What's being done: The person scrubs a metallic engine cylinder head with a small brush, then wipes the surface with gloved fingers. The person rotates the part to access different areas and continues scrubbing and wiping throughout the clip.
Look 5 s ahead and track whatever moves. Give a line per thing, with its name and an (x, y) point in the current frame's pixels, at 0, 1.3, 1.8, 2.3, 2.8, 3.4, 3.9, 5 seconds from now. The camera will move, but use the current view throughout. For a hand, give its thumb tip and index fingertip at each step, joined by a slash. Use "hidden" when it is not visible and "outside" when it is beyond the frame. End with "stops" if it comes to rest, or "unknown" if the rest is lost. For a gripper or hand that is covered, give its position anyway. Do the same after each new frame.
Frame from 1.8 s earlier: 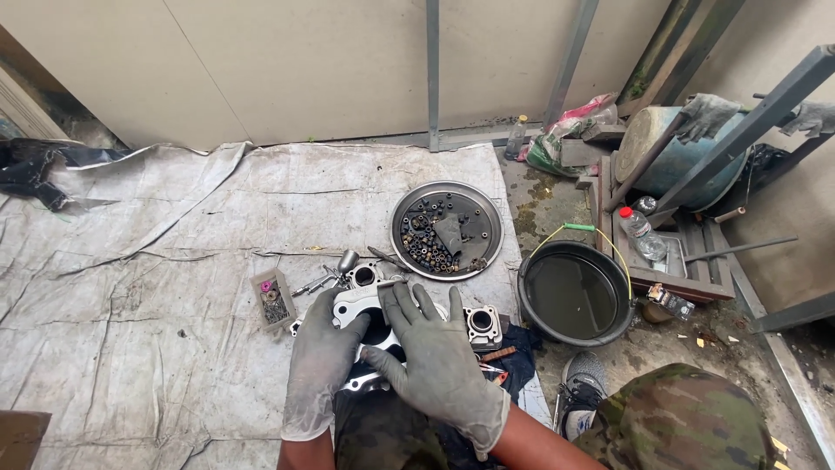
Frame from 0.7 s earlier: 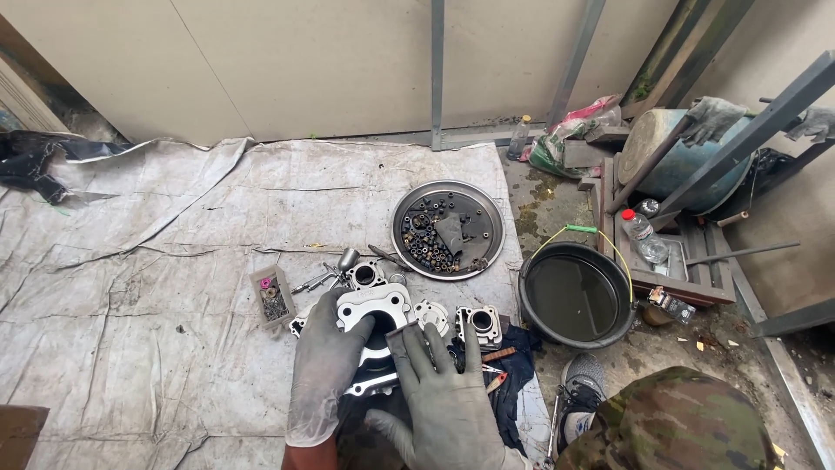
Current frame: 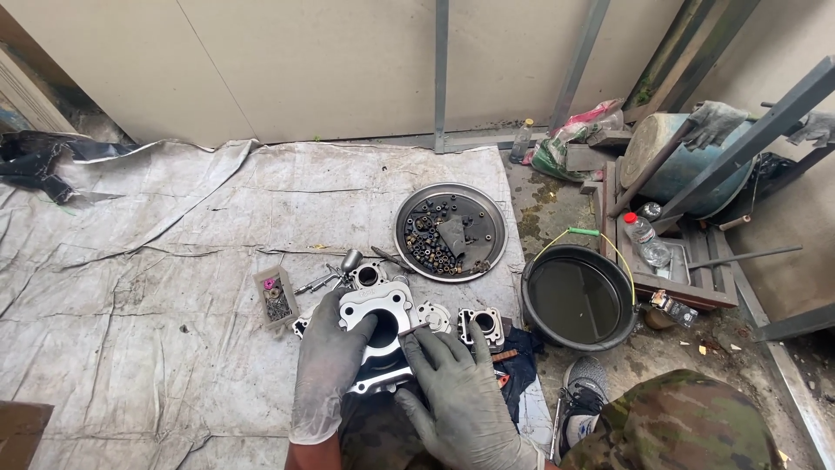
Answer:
silver engine cylinder head: (376, 336) (378, 337) (379, 339) (378, 336) (377, 336) (368, 345) (366, 348) (365, 355)
small dark scrubbing brush: (414, 332) (403, 329) (405, 330) hidden hidden (400, 314) hidden hidden
left hand: (371, 316)/(347, 289) (376, 317)/(352, 290) (375, 318)/(356, 292) (374, 319)/(357, 293) (373, 319)/(359, 290) (376, 325)/(341, 328) (373, 328)/(362, 303) (370, 332)/(364, 301)
right hand: (393, 393)/(400, 334) (371, 394)/(397, 324) (379, 396)/(401, 326) (371, 386)/(393, 318) (371, 363)/(386, 300) (393, 368)/(393, 307) (385, 381)/(395, 317) (373, 362)/(381, 295)

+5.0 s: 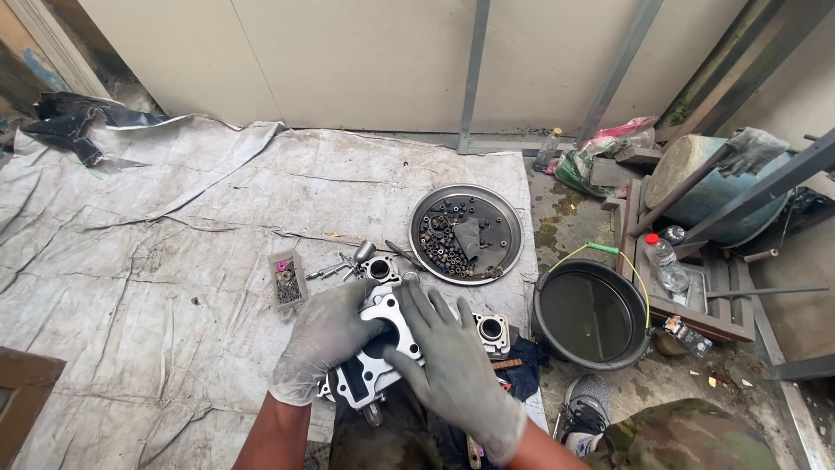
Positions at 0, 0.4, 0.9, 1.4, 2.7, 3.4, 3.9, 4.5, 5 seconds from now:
small dark scrubbing brush: hidden hidden hidden hidden hidden hidden (402, 306) (393, 296) (386, 297)
left hand: (381, 325)/(378, 294) (380, 325)/(376, 291) (376, 325)/(372, 299) (374, 323)/(372, 293) (372, 327)/(370, 289) (369, 333)/(373, 298) (369, 334)/(319, 318) (368, 337)/(343, 316) (361, 336)/(344, 311)
right hand: (382, 355)/(396, 290) (378, 348)/(395, 285) (379, 347)/(390, 286) (379, 349)/(389, 288) (386, 356)/(391, 299) (371, 343)/(378, 285) (379, 373)/(393, 313) (383, 351)/(387, 295) (379, 359)/(382, 301)

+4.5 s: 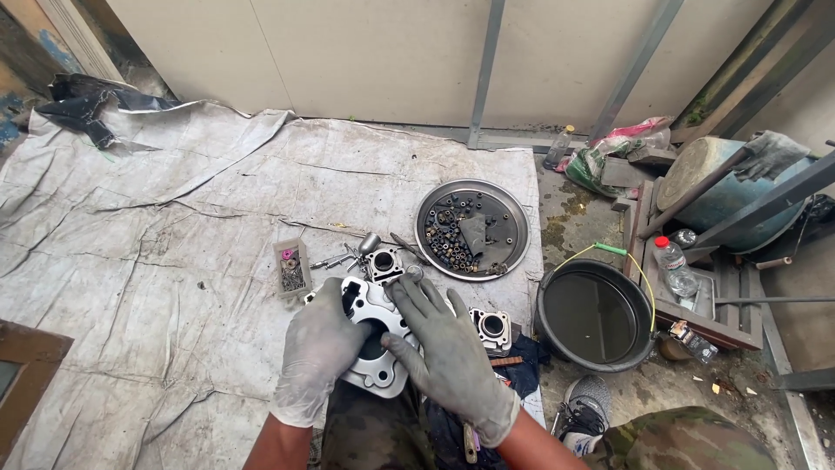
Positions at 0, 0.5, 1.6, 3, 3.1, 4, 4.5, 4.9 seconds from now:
small dark scrubbing brush: (395, 287) (388, 288) (411, 310) (401, 309) (411, 321) (403, 311) (400, 306) (413, 317)
left hand: (369, 327)/(344, 305) (361, 326)/(345, 300) (368, 326)/(352, 294) (362, 324)/(360, 285) (356, 325)/(361, 280) (358, 327)/(367, 291) stops
right hand: (382, 342)/(389, 286) (378, 350)/(384, 292) (388, 378)/(407, 312) (444, 368)/(401, 304) (451, 383)/(410, 318) (385, 370)/(395, 308) (375, 362)/(401, 300) (394, 378)/(406, 316)

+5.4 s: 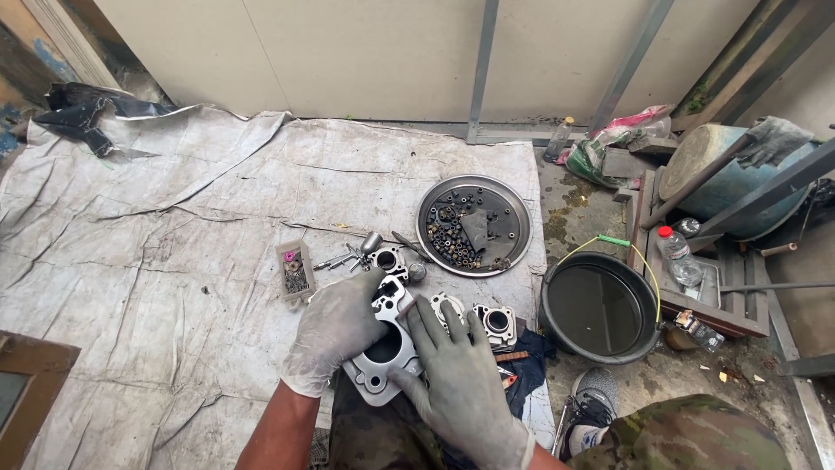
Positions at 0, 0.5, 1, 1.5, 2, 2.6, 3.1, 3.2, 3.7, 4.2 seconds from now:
silver engine cylinder head: (382, 342) (383, 340) (382, 343) (377, 335) (379, 340) (375, 342) (371, 342) (372, 340) (371, 339) (370, 321)
small dark scrubbing brush: (407, 311) (416, 315) (409, 299) (401, 292) (407, 314) (415, 327) (422, 337) hidden hidden hidden
left hand: (372, 324)/(382, 292) (371, 327)/(386, 279) (372, 325)/(385, 280) (379, 324)/(388, 269) (380, 325)/(384, 286) (376, 329)/(386, 271) (371, 329)/(377, 276) (370, 330)/(378, 273) (367, 327)/(369, 288) (368, 314)/(357, 286)
right hand: (383, 370)/(407, 305) (396, 373)/(413, 313) (385, 357)/(408, 297) (389, 354)/(397, 299) (394, 375)/(405, 309) (397, 388)/(410, 325) (404, 401)/(420, 337) (401, 377)/(417, 316) (415, 371)/(424, 315) (405, 373)/(423, 319)

